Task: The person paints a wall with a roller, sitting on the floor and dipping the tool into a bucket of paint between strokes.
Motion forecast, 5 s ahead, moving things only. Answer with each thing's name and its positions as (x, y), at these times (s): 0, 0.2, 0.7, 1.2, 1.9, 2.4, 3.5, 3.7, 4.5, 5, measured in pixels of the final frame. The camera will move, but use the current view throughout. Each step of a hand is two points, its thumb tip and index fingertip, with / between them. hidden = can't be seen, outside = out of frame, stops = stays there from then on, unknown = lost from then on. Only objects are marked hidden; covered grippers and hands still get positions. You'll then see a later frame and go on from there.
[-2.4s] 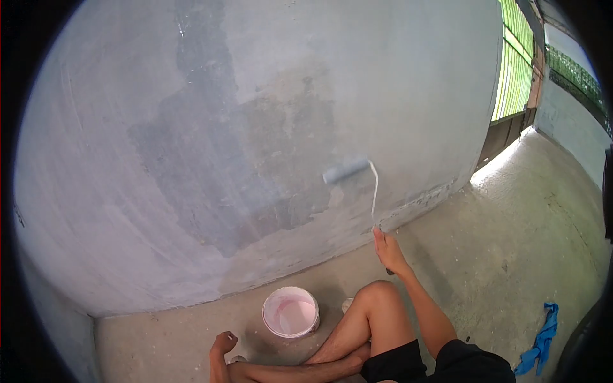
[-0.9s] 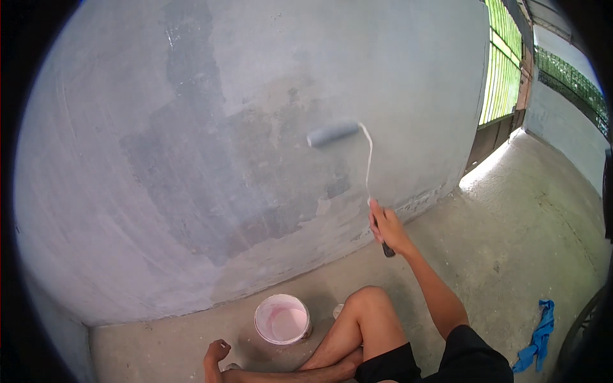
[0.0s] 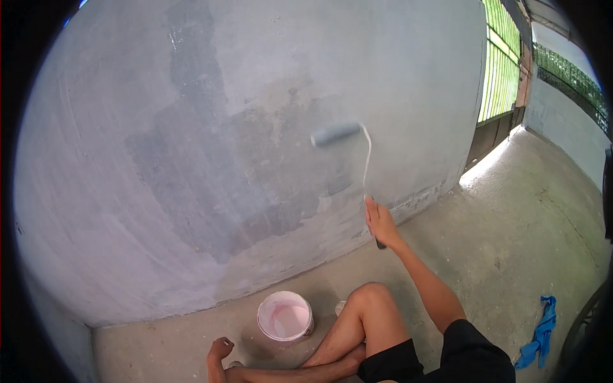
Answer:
grey paint roller with black handle: (338, 133) (334, 109) (348, 205) (345, 177) (333, 188) (332, 194) (316, 200) (342, 195) (313, 215) (400, 180)
right hand: (368, 199)/(369, 220) (365, 181)/(366, 207) (380, 249)/(384, 265) (375, 229)/(377, 246) (368, 237)/(372, 249) (368, 242)/(373, 251) (376, 222)/(393, 217) (398, 213)/(415, 209) (373, 225)/(388, 218) (438, 206)/(452, 209)

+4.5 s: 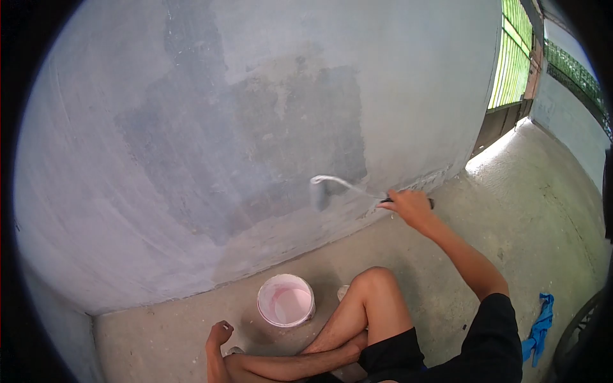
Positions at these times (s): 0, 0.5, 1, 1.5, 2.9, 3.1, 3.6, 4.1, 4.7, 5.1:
grey paint roller with black handle: (318, 194) (409, 161) (383, 171) (390, 68) (371, 177) (373, 163) (383, 63) (374, 163) (382, 50) (379, 117)
right hand: (381, 207)/(397, 200) (448, 191)/(462, 196) (414, 218)/(415, 235) (416, 138)/(413, 164) (402, 224)/(402, 238) (400, 215)/(399, 232) (412, 134)/(410, 162) (402, 212)/(402, 223) (415, 122)/(416, 151) (407, 182)/(408, 201)

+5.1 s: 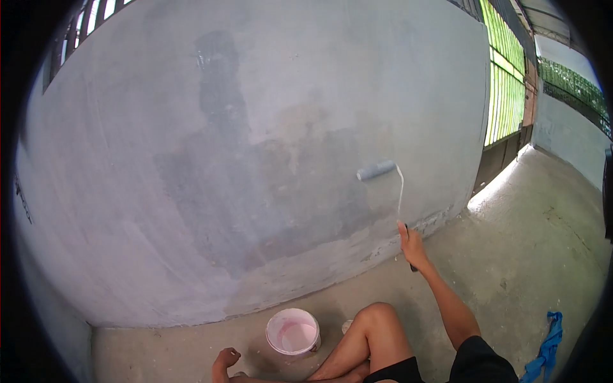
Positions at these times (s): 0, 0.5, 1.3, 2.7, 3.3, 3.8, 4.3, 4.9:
grey paint roller with black handle: (376, 169) (288, 178) (281, 118) (246, 43) (271, 137) (238, 26) (292, 165) (302, 47)
right hand: (402, 225)/(404, 241) (331, 246)/(332, 263) (311, 194)/(316, 223) (284, 116)/(293, 153) (304, 213)/(309, 237) (276, 93)/(285, 131) (329, 231)/(330, 257) (336, 120)/(338, 155)

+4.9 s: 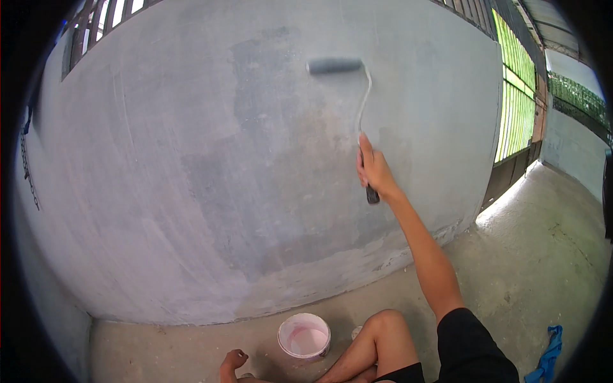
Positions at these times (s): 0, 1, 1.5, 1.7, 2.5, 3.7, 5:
grey paint roller with black handle: (336, 65) (338, 55) (341, 51) (334, 19) (369, 100) (374, 112) (391, 96)
right hand: (365, 136)/(364, 169) (370, 123)/(374, 157) (366, 122)/(367, 156) (365, 81)/(365, 116) (382, 170)/(376, 199) (393, 177)/(390, 203) (410, 163)/(405, 185)

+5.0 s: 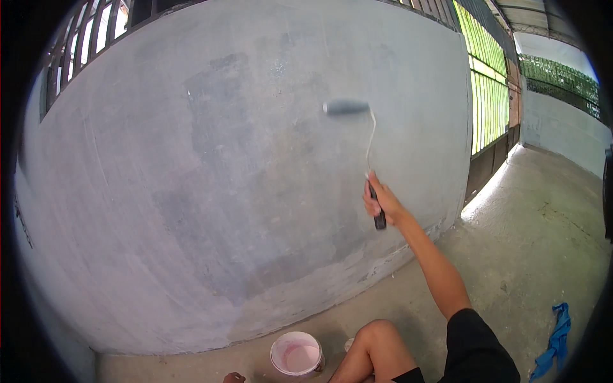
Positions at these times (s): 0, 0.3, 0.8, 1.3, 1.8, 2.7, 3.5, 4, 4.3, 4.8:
grey paint roller with black handle: (347, 107) (343, 72) (360, 153) (350, 78) (366, 178) (369, 160) (368, 114) (345, 111) (329, 110) (310, 54)
right hand: (374, 173)/(372, 196) (372, 137)/(371, 162) (392, 207)/(394, 227) (375, 143)/(374, 169) (396, 226)/(399, 245) (394, 215)/(396, 238) (395, 170)/(397, 196) unknown

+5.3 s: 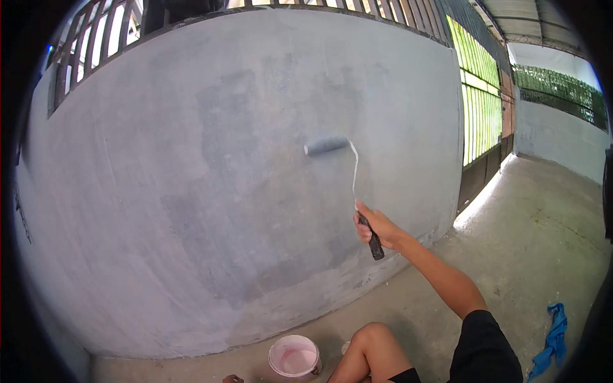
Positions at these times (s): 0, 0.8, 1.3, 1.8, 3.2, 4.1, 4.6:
grey paint roller with black handle: (327, 146) (339, 178) (249, 277) (209, 315) (187, 283) (173, 264) (212, 311)
left hand: (242, 374)/(236, 371) (242, 377)/(238, 377) (287, 368)/(293, 365) (273, 371)/(283, 373) (216, 338)/(219, 345) (202, 326)/(204, 331) (234, 362)/(235, 365)
right hand: (358, 198)/(360, 222) (369, 227)/(370, 248) (295, 336)/(297, 350) (290, 368)/(280, 366) (317, 342)/(316, 346) stops

